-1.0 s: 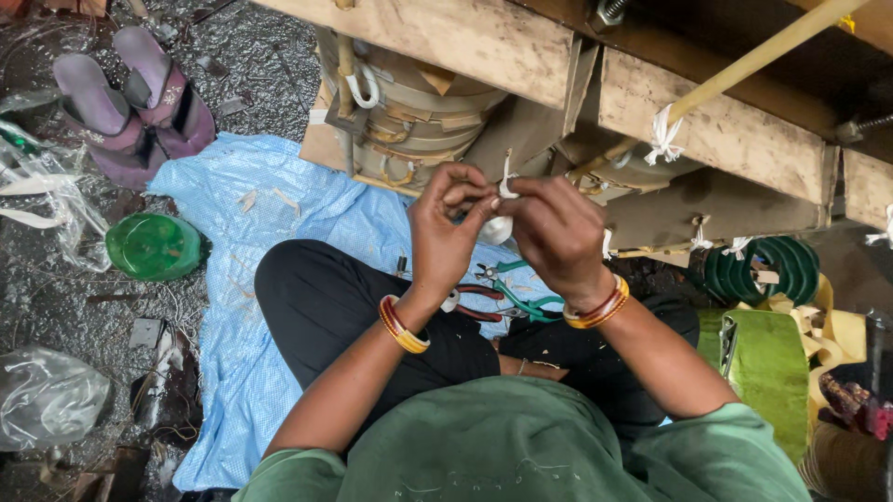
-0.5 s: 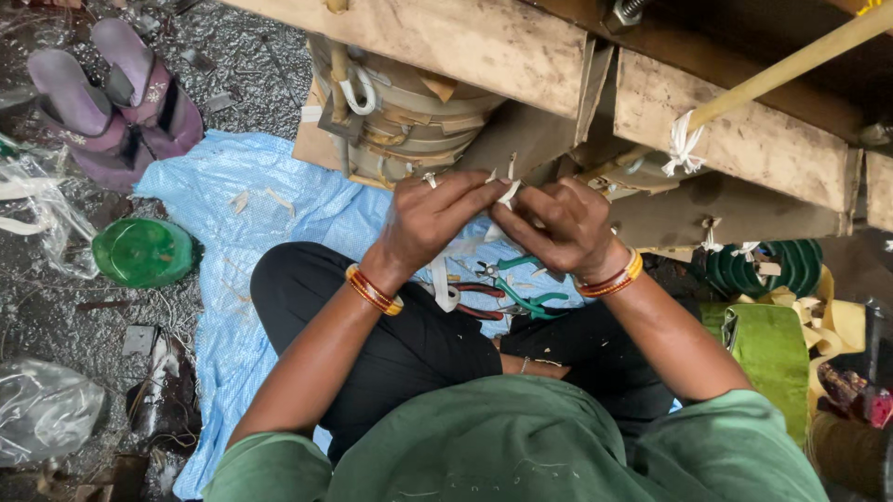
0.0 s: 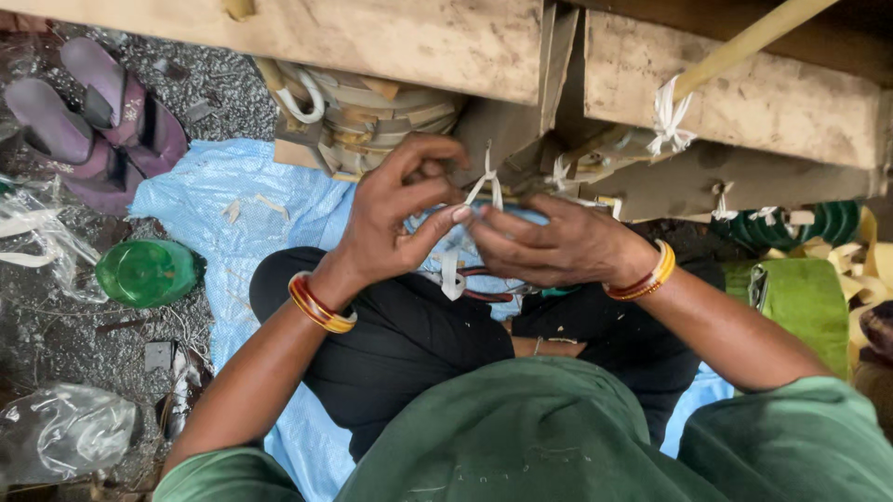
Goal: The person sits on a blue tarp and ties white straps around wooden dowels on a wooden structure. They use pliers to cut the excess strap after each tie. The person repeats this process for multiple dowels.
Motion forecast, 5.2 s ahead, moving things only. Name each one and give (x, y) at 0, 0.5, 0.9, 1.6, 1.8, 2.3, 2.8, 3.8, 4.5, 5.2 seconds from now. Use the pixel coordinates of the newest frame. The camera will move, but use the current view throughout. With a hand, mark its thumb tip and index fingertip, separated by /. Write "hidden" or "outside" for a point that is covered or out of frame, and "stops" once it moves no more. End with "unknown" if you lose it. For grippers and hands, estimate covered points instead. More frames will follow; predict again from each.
white cloth strap: (458, 230) (484, 227) (496, 222) (474, 309) (465, 305) (447, 246) (450, 236) (444, 263) (450, 290) (469, 207)
green-handled cutting pliers: (508, 259) (512, 260) (515, 260) (520, 237) (509, 206) (506, 188) (496, 185) (515, 249) stops
left hand: (458, 210)/(446, 207) (433, 204)/(426, 203) (487, 194)/(452, 166) (473, 181)/(466, 177) (470, 177)/(467, 177) (471, 165)/(482, 179) (468, 162)/(472, 177) (440, 241)/(441, 235) (497, 179)/(484, 178) (457, 237)/(449, 232)
right hand: (500, 247)/(497, 240) (502, 251)/(509, 245) (515, 280)/(503, 247) (512, 254)/(510, 238) (503, 228)/(501, 205) (494, 201)/(496, 181) (481, 201)/(479, 178) (463, 264)/(454, 235) (483, 161)/(457, 156) (468, 197)/(450, 194)

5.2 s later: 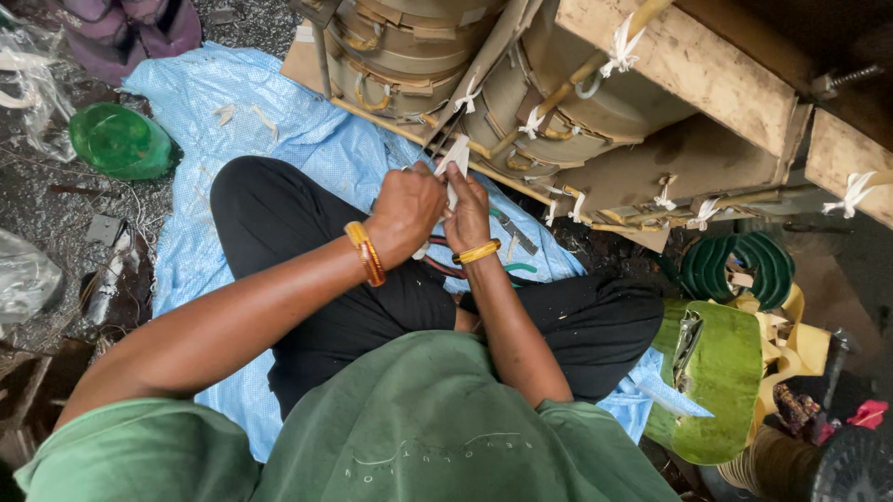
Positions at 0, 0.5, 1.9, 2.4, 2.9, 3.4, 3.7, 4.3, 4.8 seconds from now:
white cloth strap: (452, 167) (423, 180) (437, 176) (426, 173) (419, 177) (414, 175) (419, 172) (408, 173) (442, 152)
left hand: (434, 195)/(428, 189) (422, 145)/(422, 123) (416, 154)/(430, 109) (426, 167)/(426, 159) (416, 140)/(418, 123) (429, 122)/(429, 112) (432, 119)/(429, 112) (409, 127)/(401, 124) (418, 147)/(420, 138)
right hand: (453, 153)/(438, 148) (427, 151)/(419, 136) (456, 147)/(443, 151) (438, 154)/(432, 160) (420, 166)/(420, 139) (413, 132)/(405, 126) (415, 141)/(404, 129) (420, 151)/(419, 151) (446, 161)/(451, 142)

